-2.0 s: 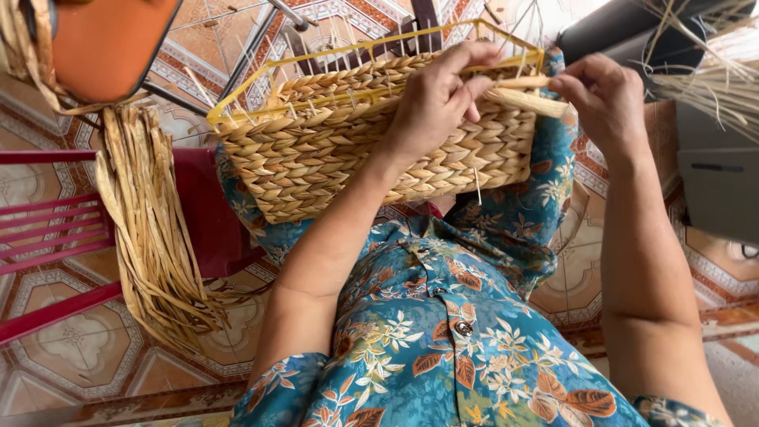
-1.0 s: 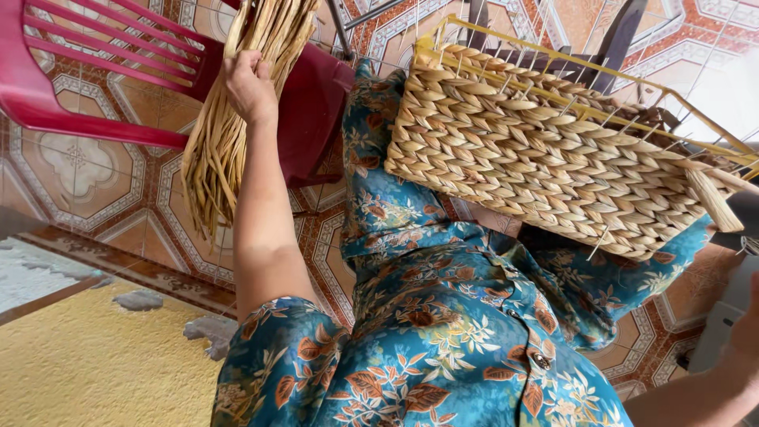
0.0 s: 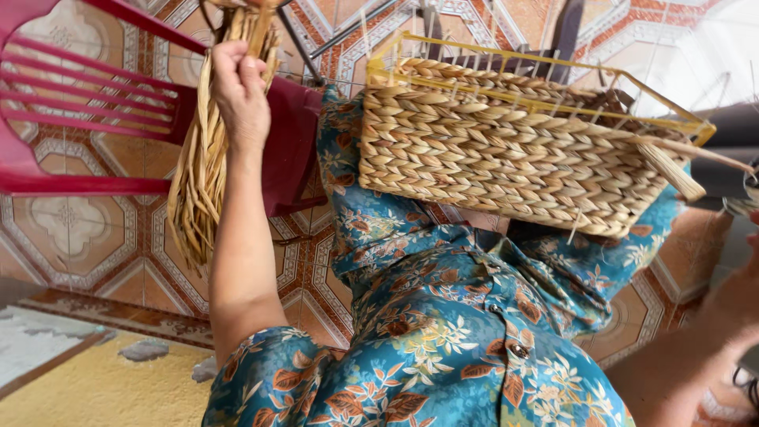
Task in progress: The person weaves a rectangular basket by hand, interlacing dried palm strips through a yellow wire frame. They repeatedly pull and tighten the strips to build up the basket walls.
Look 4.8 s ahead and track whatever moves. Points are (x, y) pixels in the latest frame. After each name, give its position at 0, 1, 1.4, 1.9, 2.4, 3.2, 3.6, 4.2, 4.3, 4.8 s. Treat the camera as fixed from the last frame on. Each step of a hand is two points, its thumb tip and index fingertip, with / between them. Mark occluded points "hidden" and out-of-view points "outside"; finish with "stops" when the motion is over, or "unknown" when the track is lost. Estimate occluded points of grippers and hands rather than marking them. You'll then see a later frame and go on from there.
woven basket with yellow wire frame: (516, 142) (473, 131) (470, 130) (473, 126) (467, 125) (466, 129) (465, 127) (460, 127) (452, 129) (471, 127)
long dried palm strip: (259, 30) outside (700, 288) (758, 201) outside outside outside (698, 115) (664, 130) outside
dried palm strip: (671, 171) (642, 171) (622, 168) hidden hidden hidden (651, 169) (657, 188) (658, 192) (662, 208)
left hand: (243, 52)/(243, 42) (628, 140)/(643, 120) (629, 138)/(645, 128) (621, 145)/(638, 137) (617, 137)/(624, 133) (639, 132)/(654, 128) (643, 128)/(642, 127) (634, 125)/(634, 128) (633, 124)/(631, 130) (662, 134)/(677, 128)
right hand: (754, 217)/(741, 204) outside (710, 168)/(721, 148) (659, 139)/(671, 133) (641, 131)/(660, 129) (700, 132)/(702, 146) (753, 123)/outside (657, 148)/(668, 144) (672, 149)/(688, 135) (685, 153)/(693, 154)

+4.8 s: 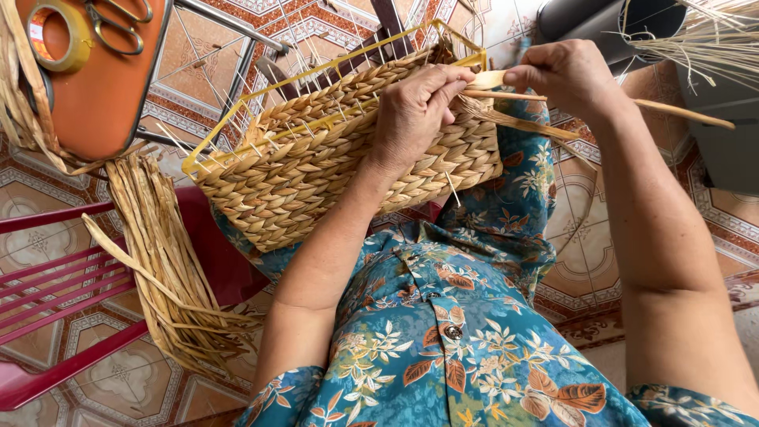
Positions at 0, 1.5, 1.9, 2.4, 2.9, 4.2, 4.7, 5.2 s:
long dried palm strip: (629, 102) (472, 26) (449, 27) (440, 23) (432, 27) (427, 89) (550, 37) (581, 37)
dried palm strip: (534, 127) hidden hidden (487, 90) (485, 93) (488, 90) stops
left hand: (463, 83)/(470, 72) (483, 105)/(471, 89) (483, 87)/(469, 81) (473, 86)/(451, 41) (472, 87)/(448, 56) (472, 75)/(453, 66) (465, 83)/(460, 53) (462, 89)/(459, 54)
right hand: (513, 74)/(525, 68) (482, 90)/(477, 71) (496, 56)/(501, 45) (503, 41)/(518, 34) (490, 49)/(488, 48) (538, 18)/(529, 28) (609, 18)/(584, 23) (658, 57)/(632, 51)

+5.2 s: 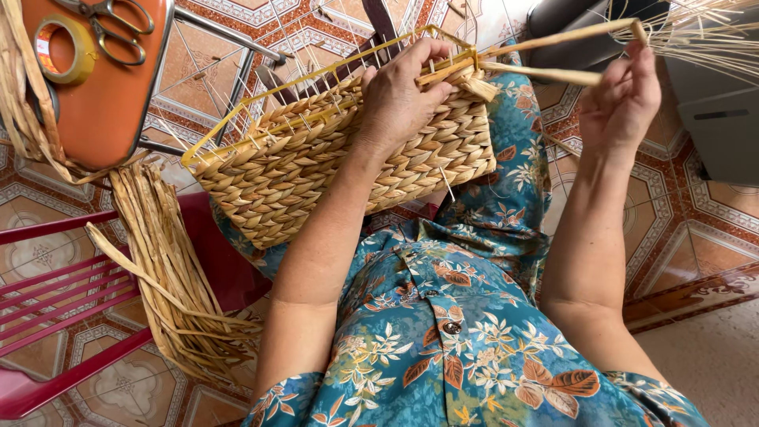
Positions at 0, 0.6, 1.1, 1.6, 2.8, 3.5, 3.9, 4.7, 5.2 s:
woven basket with yellow wire frame: (342, 142) (342, 145) (337, 145) (340, 147) (338, 147) (338, 144) (336, 153) (376, 187) (332, 226)
long dried palm strip: (569, 36) (575, 78) (596, 44) (572, 68) (575, 47) (615, 9) (508, 34) (464, 159) (467, 223)
dried palm strip: (478, 87) (481, 92) (473, 90) (480, 93) (483, 88) (509, 70) (510, 64) (479, 220) (499, 232)
left hand: (453, 91)/(448, 57) (465, 88)/(446, 71) (450, 85)/(448, 73) (464, 70)/(459, 73) (467, 77)/(467, 67) (488, 67)/(470, 73) (474, 58)/(453, 76) (271, 238)/(263, 232) (273, 247)/(256, 250)
right hand: (646, 52)/(620, 47) (582, 114)/(569, 108) (479, 56)/(473, 53) (524, 54)/(522, 49) (484, 100)/(489, 86) (496, 42)/(501, 33) (511, 32)/(524, 26) (479, 201)/(489, 155) (417, 241)/(418, 205)

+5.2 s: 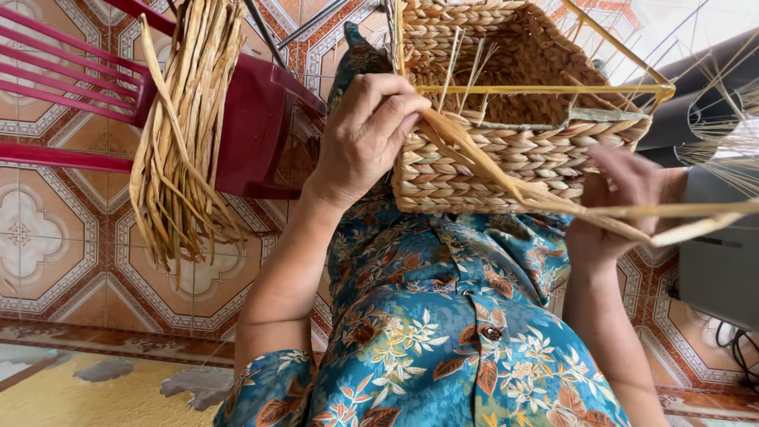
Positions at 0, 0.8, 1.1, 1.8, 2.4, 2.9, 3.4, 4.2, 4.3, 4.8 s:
woven basket with yellow wire frame: (516, 113) (511, 109) (518, 107) (517, 107) (526, 109) (527, 107) stops
long dried palm strip: (557, 204) (573, 121) (573, 110) (573, 213) (527, 214) (502, 170) (508, 172) (493, 142) (525, 133) (542, 171)
dried palm strip: (593, 221) (553, 286) (559, 277) (612, 152) (555, 128) (512, 109) (513, 99) (579, 98) (580, 106) (551, 122)
left hand: (425, 112)/(424, 99) (427, 94)/(423, 95) (444, 111)/(448, 99) (448, 123)/(452, 114) (453, 102)/(445, 102) (467, 121)/(481, 99) (475, 103)/(476, 94) (463, 91)/(456, 81) (463, 104)/(461, 82) (463, 128)/(484, 124)
right hand: (573, 171)/(597, 139) (454, 150)/(442, 139) (502, 124)/(526, 96) (475, 128)/(480, 114) (477, 135)/(472, 125) (535, 107)/(562, 95) (539, 96)/(583, 99) (538, 179)/(541, 159) (613, 158)/(608, 139) (612, 131)/(610, 140)

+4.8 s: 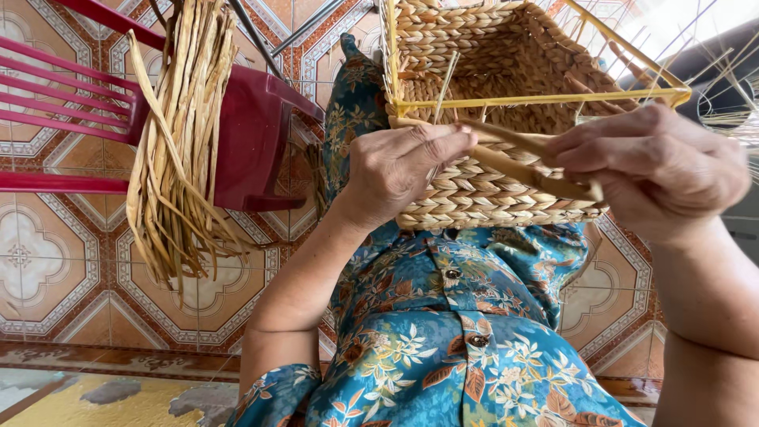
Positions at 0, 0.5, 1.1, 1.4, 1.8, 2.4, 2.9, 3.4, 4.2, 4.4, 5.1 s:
long dried palm strip: (534, 176) (520, 145) (506, 61) (486, 104) (545, 106) (346, 35) (330, 168) (543, 202) (380, 211) (363, 200) (364, 201)
dried palm strip: (534, 136) (564, 124) (552, 101) (564, 103) (610, 108) (610, 108) (510, 115) (485, 100) (534, 89) (536, 91) (535, 103)
left hand: (450, 141)/(470, 137) (467, 148)/(472, 137) (457, 127)/(453, 113) (458, 120)/(448, 86) (517, 119)/(522, 88) (377, 54)/(421, 54) (386, 148)/(413, 121) (482, 180)/(509, 156) (471, 104)/(470, 102) (468, 108)/(465, 105) (470, 115)/(464, 105)
right hand: (595, 143)/(593, 153) (481, 94)/(448, 90) (502, 41)/(489, 31) (525, 81)/(511, 73) (558, 81)/(522, 78) (589, 42)/(590, 40) (491, 116)/(499, 78) (492, 104)/(519, 98) (510, 102)/(516, 66) (545, 93)/(551, 56) (531, 117)/(555, 81)

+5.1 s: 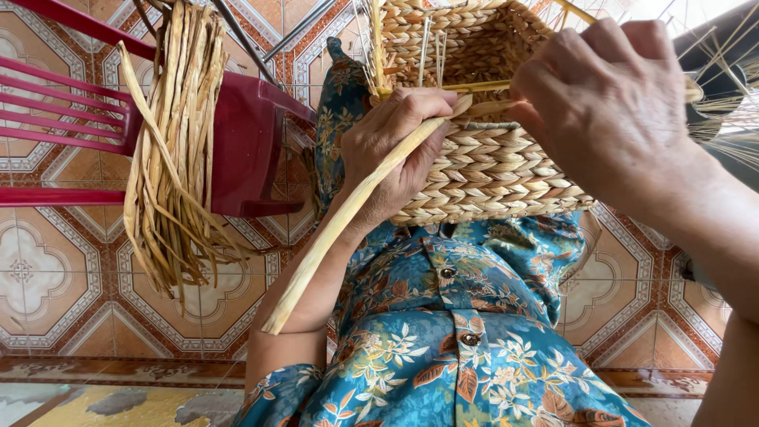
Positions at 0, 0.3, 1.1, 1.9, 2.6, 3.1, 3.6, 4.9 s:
woven basket with yellow wire frame: (498, 116) (496, 117) (505, 123) (496, 128) (490, 127) (483, 107) stops
long dried palm strip: (350, 208) (358, 234) (364, 216) (427, 245) (434, 249) (405, 249) (416, 247) (560, 207)
dried palm strip: (504, 107) (668, 69) outside (754, 50) (526, 123) (416, 61) (367, 57) (376, 55)
left hand: (450, 118)/(443, 110) (448, 126)/(446, 120) (446, 125)/(442, 121) (449, 139)/(454, 113) (446, 135)/(453, 104) (439, 143)/(449, 115) (433, 144)/(427, 129) (430, 118)/(423, 107)
right hand: (512, 117)/(533, 81) (461, 86)/(460, 70) (442, 76)/(452, 66) (414, 78)/(361, 39) (401, 37)/(378, 16) (449, 86)/(452, 77) (415, 99)/(405, 90) (410, 71)/(416, 74)

